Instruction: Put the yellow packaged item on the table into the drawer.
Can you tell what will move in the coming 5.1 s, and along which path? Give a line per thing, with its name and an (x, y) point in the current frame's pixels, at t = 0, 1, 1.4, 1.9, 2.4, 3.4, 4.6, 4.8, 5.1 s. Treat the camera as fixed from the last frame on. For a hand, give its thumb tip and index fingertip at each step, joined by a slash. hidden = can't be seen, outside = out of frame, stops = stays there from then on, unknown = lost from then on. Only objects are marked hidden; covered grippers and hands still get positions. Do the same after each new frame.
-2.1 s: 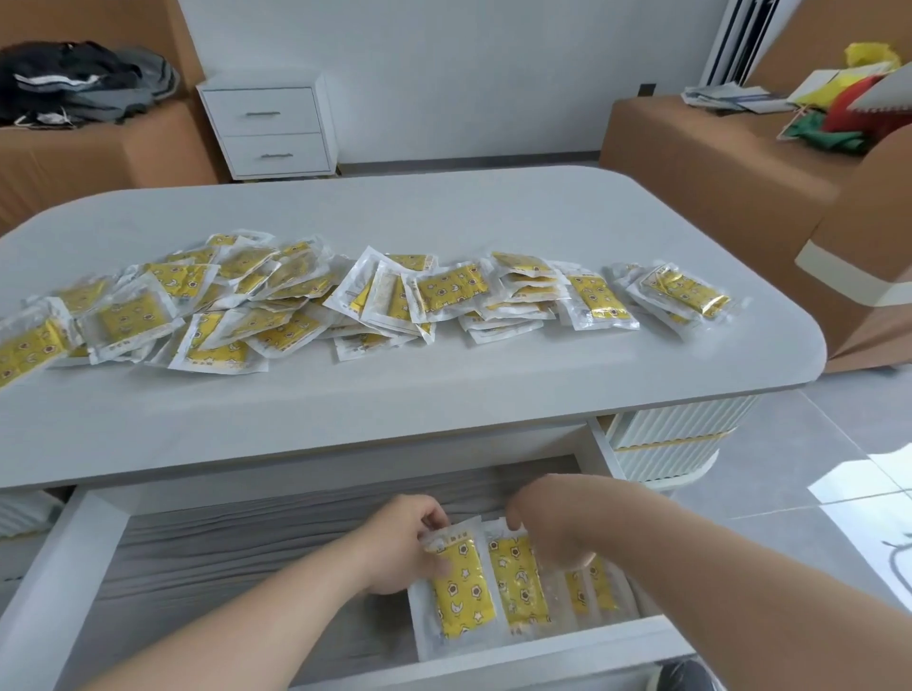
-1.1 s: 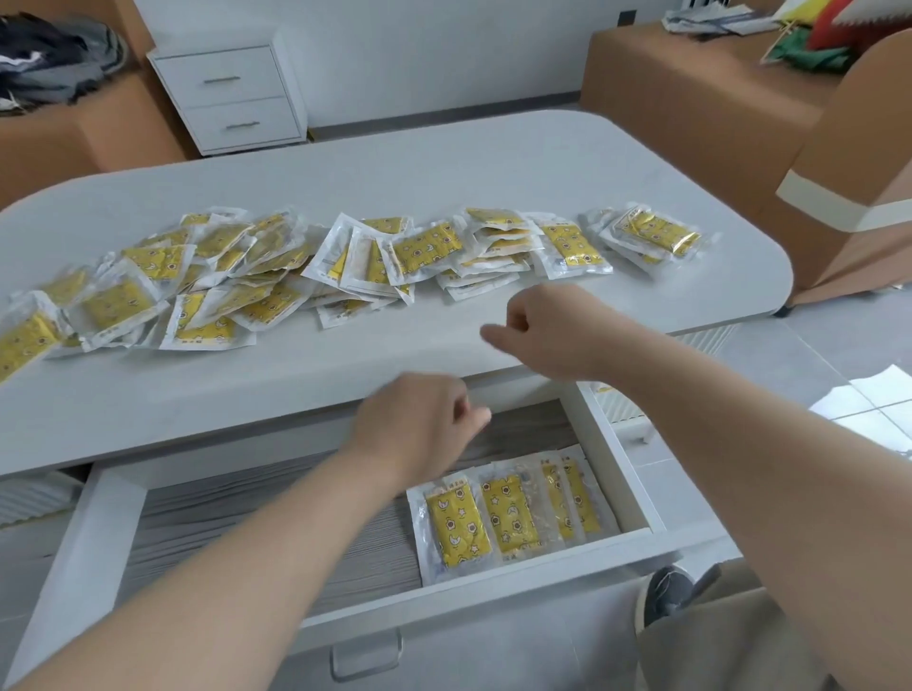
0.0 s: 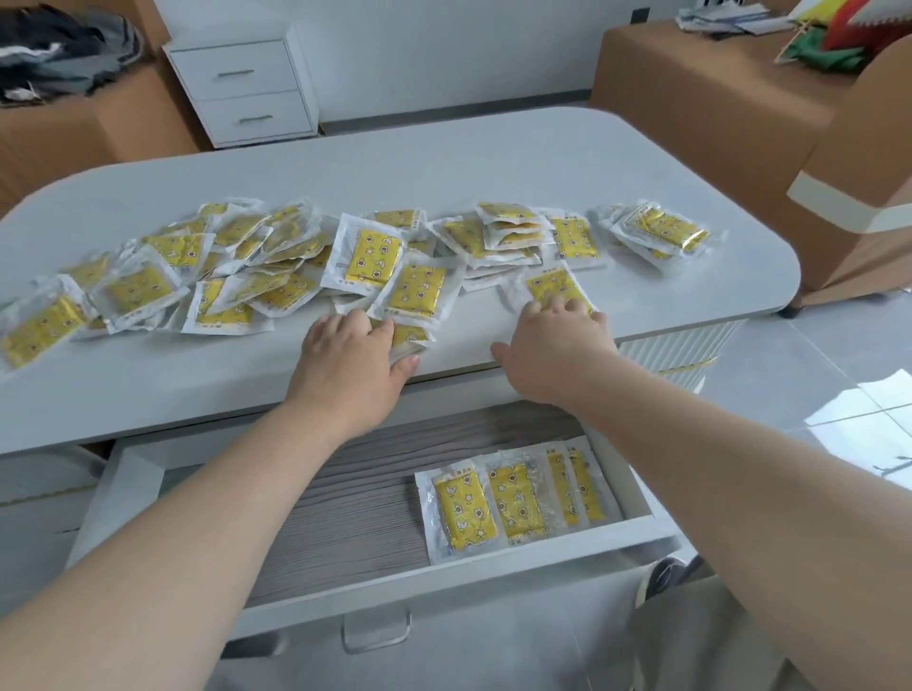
yellow packet in clear wrapper: (402, 335) (388, 359) (379, 371) (372, 407) (226, 531) (139, 599) hidden hidden hidden
yellow packet in clear wrapper: (556, 292) (498, 327) (494, 334) (474, 322) (380, 449) (310, 504) (205, 577) stops
yellow packet in clear wrapper: (418, 289) (418, 289) (418, 289) (418, 289) (418, 289) (418, 289) (418, 289) (418, 289) (409, 318)
left hand: (415, 349)/(387, 320) (399, 352)/(383, 334) (398, 373)/(363, 323) (398, 410)/(380, 389) (246, 535)/(251, 509) (299, 516)/(309, 472) (264, 513)/(215, 513) (335, 416)/(294, 453) (321, 344)/(272, 299)
right hand: (499, 343)/(540, 309) (500, 343)/(512, 299) (504, 343)/(506, 273) (470, 310)/(469, 283) (391, 435)/(392, 420) (322, 479)/(324, 460) (391, 372)/(381, 353) (395, 366)/(390, 339) (372, 353)/(396, 292)

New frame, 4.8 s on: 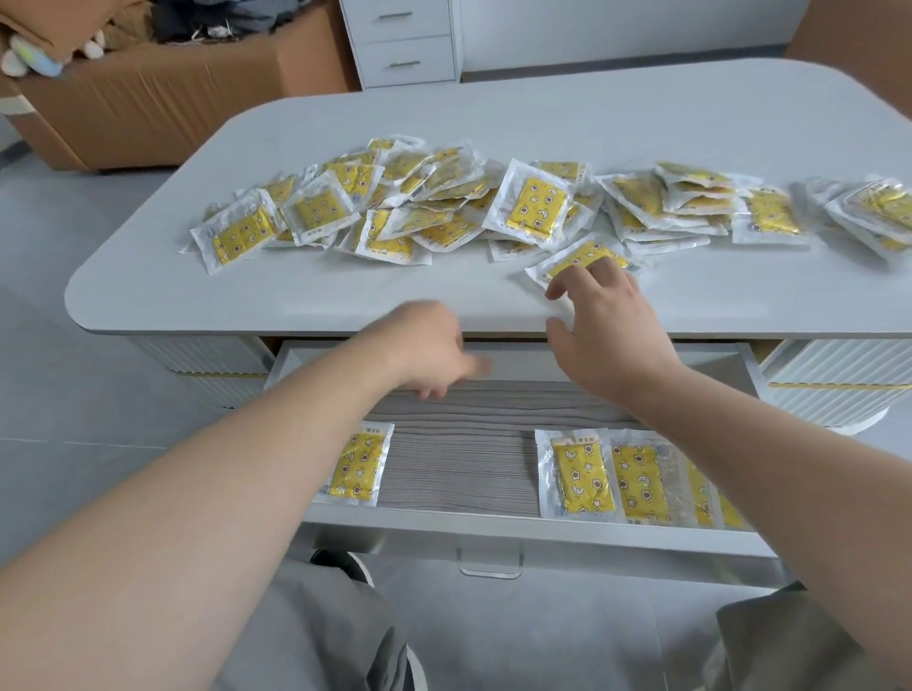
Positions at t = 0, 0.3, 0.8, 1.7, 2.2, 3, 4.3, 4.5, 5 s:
yellow packet in clear wrapper: (581, 265) (573, 272) (570, 305) (543, 345) (519, 434) (494, 440) (410, 470) stops
yellow packet in clear wrapper: (449, 231) (449, 231) (450, 289) (436, 340) (416, 452) (375, 466) stops
yellow packet in clear wrapper: (415, 219) (415, 219) (423, 255) (423, 256) (423, 256) (423, 256) (434, 241) (422, 253) (444, 283)
yellow packet in clear wrapper: (534, 205) (534, 205) (534, 205) (534, 205) (534, 205) (534, 205) (534, 201) (537, 249) (549, 294)
left hand: (489, 355)/(445, 381) (482, 285)/(440, 234) (464, 301)/(435, 313) (450, 339)/(437, 284) (428, 431)/(438, 418) (445, 448)/(449, 398) (457, 274)/(442, 256) (456, 296)/(434, 279) (428, 324)/(437, 321)
right hand: (557, 318)/(553, 290) (538, 300)/(568, 243) (561, 304)/(567, 277) (518, 359)/(550, 313) (525, 435)/(517, 414) (498, 432)/(502, 422) (502, 268)/(527, 218) (516, 293)/(529, 274) (564, 308)/(573, 289)

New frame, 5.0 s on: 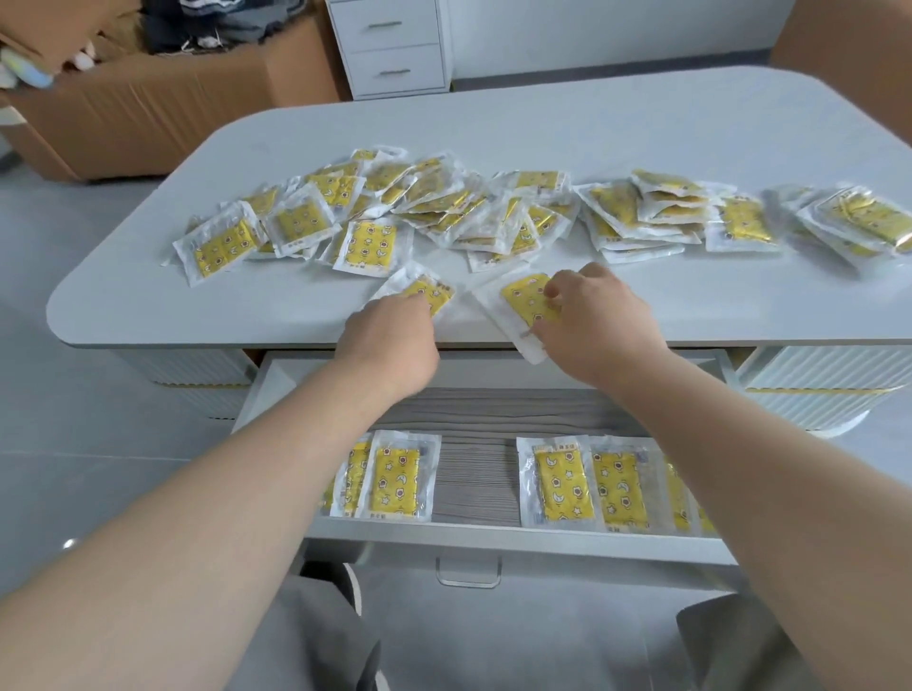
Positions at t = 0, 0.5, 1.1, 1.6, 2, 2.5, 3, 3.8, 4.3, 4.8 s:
yellow packet in clear wrapper: (420, 295) (433, 311) (427, 324) (440, 379) (441, 473) (439, 479) stops
yellow packet in clear wrapper: (526, 303) (540, 302) (531, 302) (535, 364) (538, 426) (519, 480) (521, 489) stops
yellow packet in clear wrapper: (370, 245) (370, 245) (370, 245) (370, 245) (370, 245) (370, 245) (370, 245) (370, 245) (402, 274) (416, 296)
yellow packet in clear wrapper: (510, 245) (510, 245) (510, 245) (510, 245) (510, 245) (510, 245) (510, 245) (510, 245) (518, 273) (541, 297)
left hand: (404, 336)/(413, 332) (432, 323)/(415, 300) (438, 332)/(389, 274) (440, 369)/(416, 359) (441, 461)/(413, 424) (436, 470)/(408, 406) (443, 456)/(412, 435) (412, 293)/(382, 265) (407, 299)/(394, 322) (431, 314)/(401, 277)
right hand: (539, 318)/(548, 298) (554, 326)/(567, 259) (538, 326)/(554, 313) (542, 364)/(538, 313) (536, 415)/(534, 377) (519, 472)/(513, 424) (517, 474)/(515, 419) (487, 292)/(512, 253) (515, 287)/(542, 296) (550, 319)/(543, 266)

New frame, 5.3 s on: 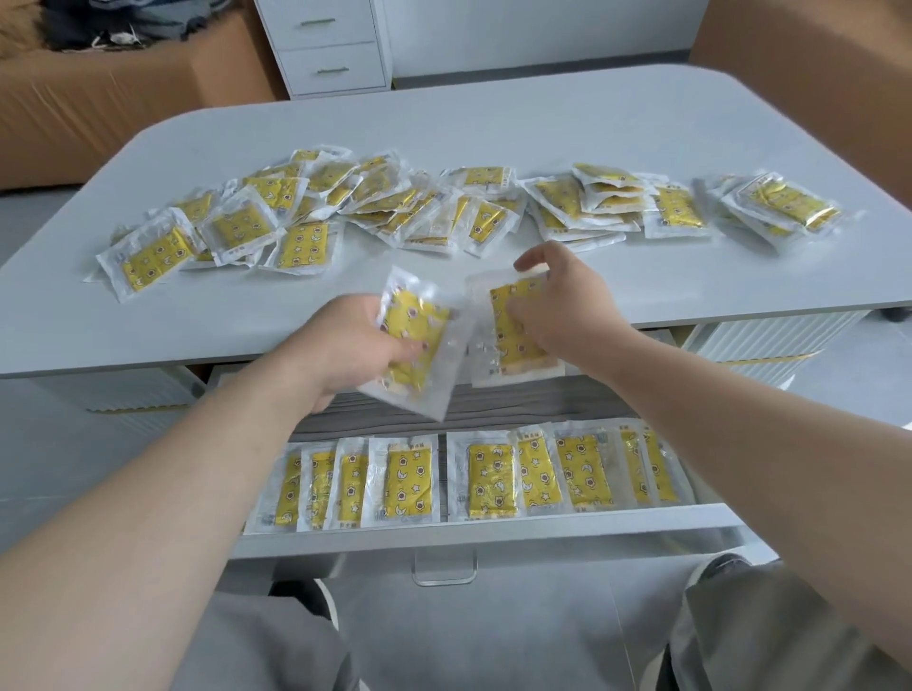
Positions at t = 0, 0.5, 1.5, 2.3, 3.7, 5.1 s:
yellow packet in clear wrapper: (415, 339) (440, 475) (450, 484) stops
yellow packet in clear wrapper: (519, 326) (537, 358) (648, 466) (661, 466) stops
yellow packet in clear wrapper: (437, 222) (437, 222) (437, 222) (437, 222) (449, 272) (451, 323)
yellow packet in clear wrapper: (561, 198) (561, 198) (561, 198) (561, 198) (521, 239) (549, 300)
left hand: (423, 352)/(416, 343) (444, 495)/(427, 475) (468, 364)/(432, 390) (482, 317)/(464, 335) (481, 312)/(444, 321) (450, 314)/(425, 274)
right hand: (523, 303)/(520, 267) (546, 337)/(527, 299) (624, 439)/(619, 413) (614, 381)/(611, 398) (512, 302)/(524, 266) (562, 303)/(565, 248)

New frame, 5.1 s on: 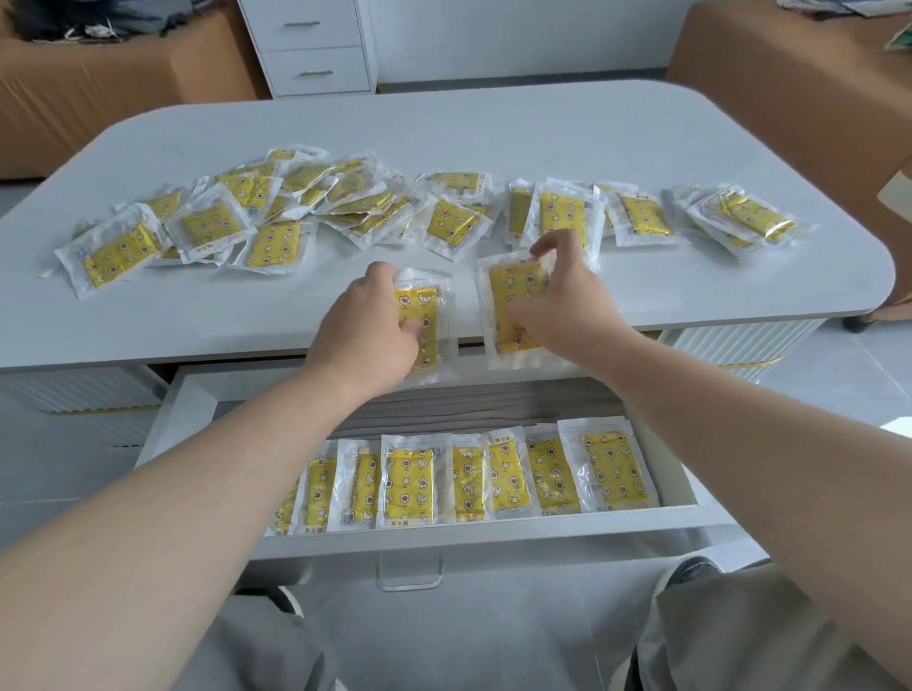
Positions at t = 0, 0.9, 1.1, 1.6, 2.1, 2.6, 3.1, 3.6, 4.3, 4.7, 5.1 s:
yellow packet in clear wrapper: (419, 325) (494, 453) (505, 455) (516, 473) stops
yellow packet in clear wrapper: (516, 303) (578, 473) stops
yellow packet in clear wrapper: (563, 218) (563, 218) (563, 218) (563, 218) (563, 218) (563, 218) (548, 222) (510, 235) (541, 216) (534, 235) (542, 252)
yellow packet in clear wrapper: hidden hidden hidden hidden hidden hidden hidden (461, 284) (453, 270) (441, 284) (434, 315)
left hand: (418, 316)/(394, 275) (487, 425)/(479, 418) (495, 426)/(492, 420) (517, 447)/(507, 435) (523, 440)/(494, 392) (503, 312)/(491, 322) (464, 298)/(458, 304) (468, 305)/(454, 259) (473, 297)/(429, 316) (457, 297)/(421, 295) (441, 305)/(399, 295)
right hand: (529, 306)/(532, 253) (584, 449)/(569, 421) (576, 452)/(567, 407) (569, 418)/(559, 398) (568, 388)/(544, 389) (625, 258)/(618, 274) (551, 252)/(580, 258) (529, 264)/(532, 263) (541, 250)/(544, 229) (535, 274)/(542, 253) (532, 262)/(532, 251)

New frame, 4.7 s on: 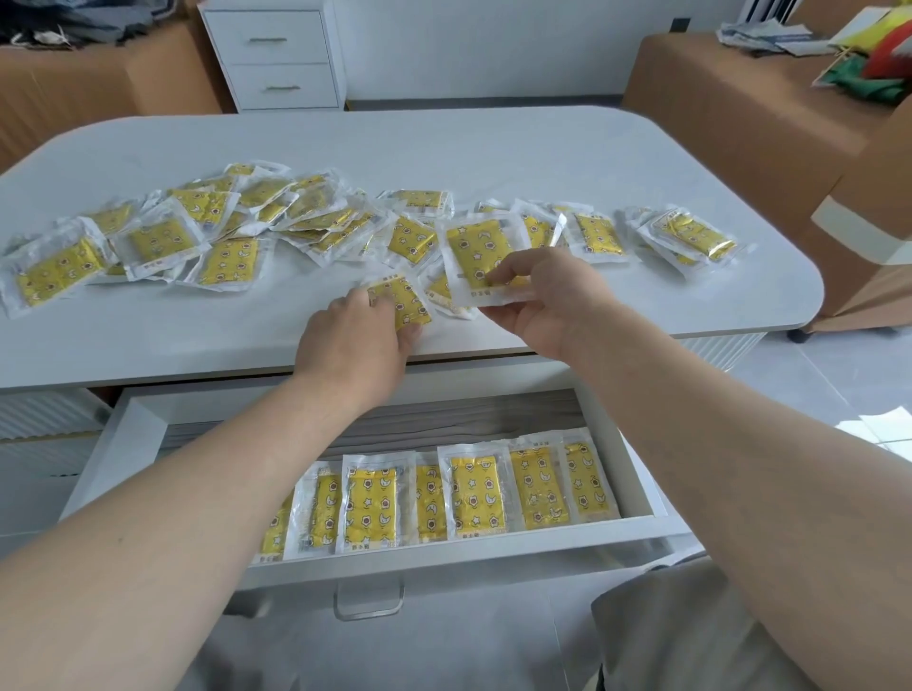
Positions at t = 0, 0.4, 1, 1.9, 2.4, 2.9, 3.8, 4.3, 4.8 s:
yellow packet in clear wrapper: (482, 256) (491, 272) (462, 319) (451, 491) (447, 500) (454, 495) stops
yellow packet in clear wrapper: (398, 302) (392, 333) (386, 351) (357, 477) (387, 491) (407, 501) stops
yellow packet in clear wrapper: (598, 234) (598, 234) (598, 234) (598, 234) (598, 234) (598, 234) (608, 237) (550, 238) hidden
small stack of yellow packets: (688, 239) (688, 239) (688, 239) (688, 239) (688, 239) (688, 239) (683, 229) (600, 234) (500, 253)
left hand: (415, 315)/(380, 313) (399, 323)/(356, 313) (393, 333)/(379, 305) (352, 449)/(357, 436) (379, 469)/(384, 454) (398, 476)/(391, 453) (623, 262)/(614, 222) (569, 276)/(565, 260) (434, 295)/(459, 292)
right hand: (490, 292)/(498, 271) (488, 280)/(489, 270) (469, 329)/(476, 271) (454, 464)/(435, 442) (444, 476)/(442, 424) (488, 409)/(477, 411) (652, 246)/(709, 219) (592, 264)/(609, 237) (488, 294)/(505, 245)

